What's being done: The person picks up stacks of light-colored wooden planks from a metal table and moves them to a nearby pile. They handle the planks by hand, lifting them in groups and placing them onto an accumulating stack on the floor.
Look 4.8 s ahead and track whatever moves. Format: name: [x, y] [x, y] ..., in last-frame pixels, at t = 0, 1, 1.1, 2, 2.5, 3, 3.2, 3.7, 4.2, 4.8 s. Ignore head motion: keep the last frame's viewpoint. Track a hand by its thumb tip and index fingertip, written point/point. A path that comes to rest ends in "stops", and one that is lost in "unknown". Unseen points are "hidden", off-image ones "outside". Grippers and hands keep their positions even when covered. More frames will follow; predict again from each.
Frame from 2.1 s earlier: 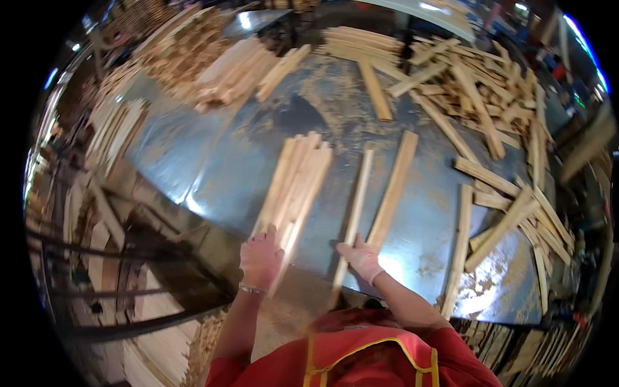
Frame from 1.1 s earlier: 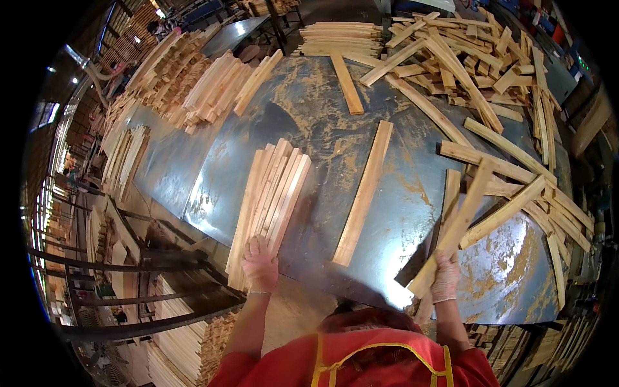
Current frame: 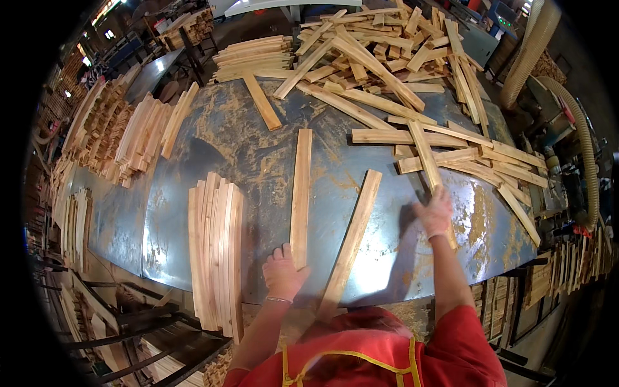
tan wooden plank: [302, 196] [233, 251] [219, 249] hidden hidden hidden hidden hidden hidden hidden
light wooden plank: [352, 240] [286, 264] [264, 259] [348, 220] [319, 218] [333, 238] [321, 243] [244, 256] [242, 263] [242, 263]
curved wooden plank: [430, 174] [349, 246] [349, 246] [514, 288] [498, 294] hidden hidden hidden hidden hidden
light wooden plank: hidden hidden hidden hidden hidden hidden hidden [416, 142] [408, 141] [328, 198]
tan wooden plank: hidden [379, 133] [379, 133] [379, 133] [379, 133] [379, 133] [379, 133] [379, 133] [379, 133] [346, 138]
left hand: [304, 269]/[285, 247] [261, 320]/[261, 313] [251, 322]/[252, 314] [346, 277]/[331, 255] [323, 281]/[306, 257] [336, 277]/[328, 267] [321, 280]/[315, 272] [271, 291]/[251, 273] [330, 287]/[316, 263] [338, 271]/[340, 261]
right hand: [420, 204]/[434, 190] [275, 260]/[278, 250] [258, 265]/[261, 254] [492, 292]/[490, 295] [482, 300]/[484, 302] [493, 291]/[486, 288] [491, 291]/[486, 290] [448, 226]/[450, 216] [388, 163]/[377, 147] [340, 171]/[338, 170]

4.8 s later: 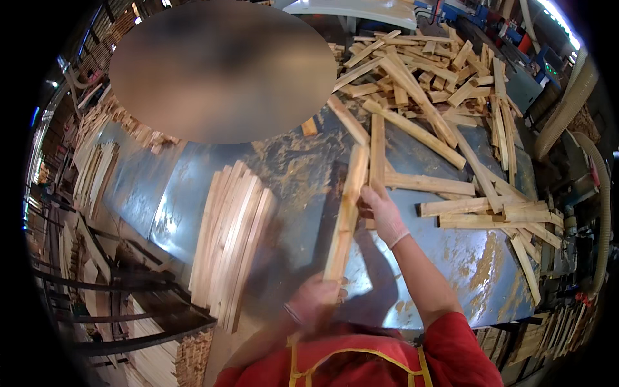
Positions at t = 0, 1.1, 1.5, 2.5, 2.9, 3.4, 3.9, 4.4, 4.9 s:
light wooden plank: [346, 213] [249, 254] hidden hidden hidden hidden hidden hidden hidden
tan wooden plank: [377, 160] [300, 227] [251, 257] hidden hidden hidden hidden hidden hidden
yellowish wooden plank: hidden [358, 213] [378, 243] [496, 339] hidden hidden hidden hidden hidden
tan wooden plank: [350, 123] [350, 123] [346, 213] [331, 194] [333, 198] [321, 240] [254, 254] [254, 254] hidden
tan wooden plank: hidden hidden hidden hidden hidden [371, 184] [371, 184] [371, 212] [269, 242]
light wooden plank: hidden hidden hidden hidden hidden [398, 179] [398, 177] [374, 170] [319, 238]
left hand: [338, 284]/[342, 276] [307, 296]/[305, 281] [334, 295]/[320, 263] [359, 227]/[346, 205] [348, 242]/[336, 223] [310, 281]/[307, 270] [292, 286]/[279, 261] [358, 268]/[360, 265] [256, 301]/[242, 283]
right hand: [364, 191]/[363, 188] [348, 283]/[357, 255] [356, 280]/[356, 264] [472, 346]/[473, 347] [477, 331]/[476, 334] [436, 328]/[438, 320] [390, 243]/[404, 225] [388, 220]/[389, 211] [318, 276]/[330, 249]

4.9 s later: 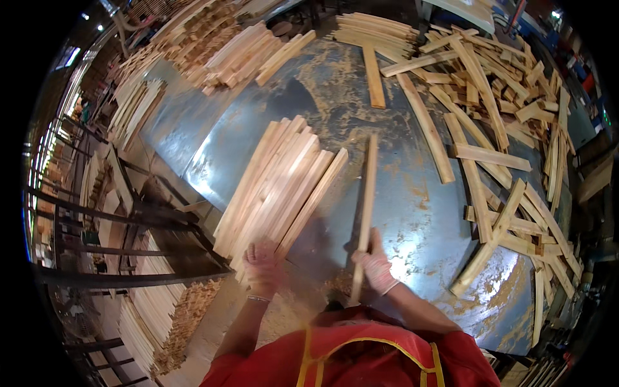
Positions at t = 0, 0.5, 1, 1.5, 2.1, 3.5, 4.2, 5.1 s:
light wooden plank: [367, 213] [313, 207] [309, 219] hidden hidden hidden hidden hidden
yellowish wooden plank: [493, 240] [493, 240] [429, 241] [416, 253] [424, 246] [336, 207] [323, 227] hidden
tan wooden plank: [471, 179] [471, 179] [471, 179] [471, 179] [359, 226] [325, 205] [315, 223] hidden
pinkish wooden plank: [427, 126] [427, 126] [427, 126] [427, 126] [427, 126] [427, 126] [401, 177] [338, 216]
light wooden plank: hidden hidden hidden hidden hidden [501, 224] [506, 212] [351, 210]
left hand: [282, 263]/[272, 241] [292, 266]/[279, 240] [383, 279]/[383, 256] [370, 284]/[367, 263] [328, 280]/[337, 275] [312, 267]/[305, 245] [371, 260]/[360, 227] [323, 291]/[319, 266]
right hand: [354, 252]/[372, 227] [407, 220]/[413, 214] [426, 273]/[437, 258] [421, 196]/[443, 181] [408, 251]/[438, 238] [333, 223]/[335, 220] [457, 203]/[468, 190] [317, 263]/[334, 255]

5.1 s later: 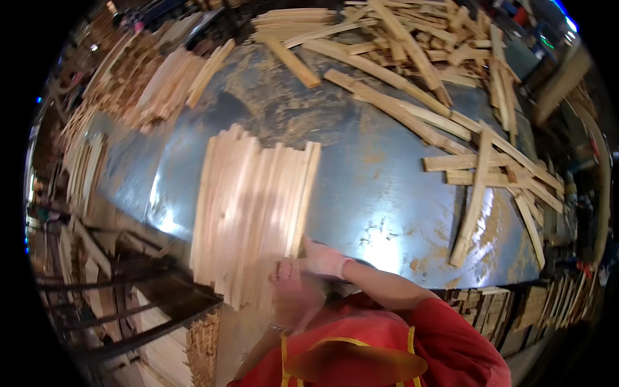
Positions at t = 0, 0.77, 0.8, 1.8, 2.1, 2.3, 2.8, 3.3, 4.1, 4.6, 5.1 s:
light wooden plank: [308, 198] [300, 215] [300, 215] hidden hidden hidden hidden hidden hidden hidden hidden
curved wooden plank: [474, 198] [399, 193] [400, 193] [300, 211] [305, 212] hidden hidden hidden hidden hidden hidden
light wooden plank: [464, 162] [488, 170] [487, 172] [323, 216] [314, 210] [318, 205] hidden hidden hidden hidden hidden
yellowish wooden plank: hidden hidden hidden [450, 150] [450, 150] [455, 150] [414, 182] [413, 196] [332, 234] [318, 236] [318, 236]
reddish wooden plank: [397, 111] [397, 111] [397, 111] [397, 111] [397, 111] [397, 111] [383, 105] [365, 192] [320, 234] [308, 235] [308, 235]
curved wooden plank: hidden hidden hidden hidden hidden [457, 132] [457, 132] [457, 132] [457, 132] [439, 122] [400, 193]
left hand: [310, 286]/[297, 263] [371, 252]/[365, 219] [369, 250]/[364, 218] [324, 279]/[299, 258] [309, 276]/[292, 253] [320, 267]/[303, 244] [390, 248]/[378, 219] [362, 256]/[361, 244] [290, 304]/[297, 305] [296, 285]/[281, 265] [268, 281]/[247, 266]
right hand: [295, 261]/[308, 248] [447, 166]/[454, 149] [456, 149]/[466, 132] [316, 234]/[318, 221] [355, 202]/[359, 182] [424, 163]/[420, 151] [413, 144]/[415, 126] [411, 175]/[430, 155] [362, 219]/[363, 201] [453, 148]/[465, 135] [405, 216]/[408, 210]

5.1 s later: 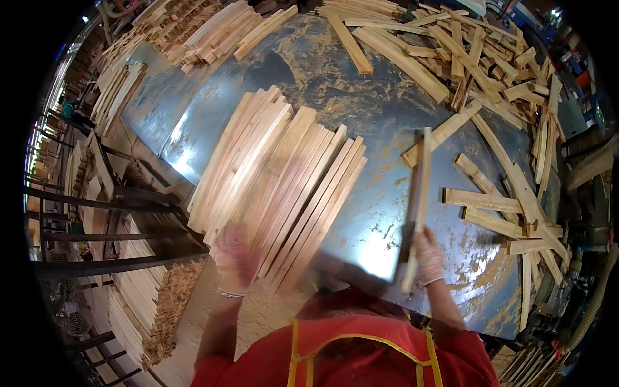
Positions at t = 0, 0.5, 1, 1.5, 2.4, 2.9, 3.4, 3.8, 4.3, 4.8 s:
curved wooden plank: [419, 208] [338, 200] [332, 209] hidden hidden hidden hidden hidden hidden hidden
light wooden plank: [508, 164] [508, 164] [528, 183] [504, 209] [368, 239] hidden hidden hidden hidden hidden
tan wooden plank: hidden [541, 249] [541, 249] [504, 252] [363, 214] [371, 216] [371, 216] hidden hidden hidden
light wooden plank: [484, 201] [484, 201] [484, 201] [484, 201] [484, 201] [469, 216] [421, 233] [363, 223] [361, 212] hidden
yellowish wooden plank: hidden hidden hidden hidden [513, 233] [513, 233] [483, 244] [397, 237] [370, 215] hidden
light wooden plank: hidden hidden hidden hidden hidden hidden [505, 231] [505, 231] [518, 238] [453, 252]
left hand: [260, 247]/[246, 225] [307, 265]/[300, 239] [356, 262]/[352, 228] [413, 255]/[413, 226] [337, 272]/[324, 241] [390, 267]/[385, 233] [401, 271]/[399, 261] [344, 261]/[339, 249] [357, 277]/[356, 249] [400, 272]/[401, 244]
right hand: [415, 233]/[420, 227] [373, 223]/[374, 217] [478, 228]/[488, 219] [487, 247]/[494, 245] [342, 238]/[354, 221] [434, 224]/[434, 217] [497, 232]/[501, 231] [392, 241]/[400, 229] [466, 221]/[472, 206] [519, 260]/[526, 256]

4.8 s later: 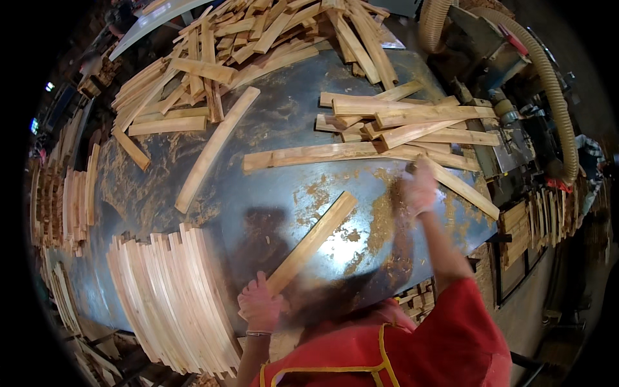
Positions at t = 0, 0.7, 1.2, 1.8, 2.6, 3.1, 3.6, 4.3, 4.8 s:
light wooden plank: [308, 247] [218, 282] [220, 295] hidden hidden hidden hidden hidden hidden
pale wooden plank: [459, 186] [332, 234] [245, 277] [225, 292] hidden hidden hidden hidden hidden
yellowish wooden plank: hidden [339, 151] [339, 151] [287, 235] [278, 276] stops
pale wooden plank: hidden hidden hidden [406, 174] [348, 207] [282, 258] [232, 279] [228, 291] hidden
curved wooden plank: hidden hidden hidden [409, 188] [409, 188] [409, 188] [414, 186] [279, 272] [234, 281]
light wooden plank: hidden hidden hidden hidden hidden hidden [428, 124] [314, 198] [252, 292]
left hand: [281, 298]/[262, 275] [244, 332]/[225, 324] [277, 344]/[259, 330] [287, 319]/[263, 301] [275, 333]/[253, 315] [261, 349]/[239, 334] [251, 327]/[227, 311] [289, 305]/[283, 290] [264, 329]/[237, 317]
right hand: [409, 177]/[414, 166] [316, 188]/[308, 192] [251, 264]/[252, 257] [289, 223]/[285, 200] [331, 224]/[355, 192] [283, 293]/[297, 254] [379, 202]/[402, 184] [336, 196]/[324, 172] [265, 298]/[268, 272]

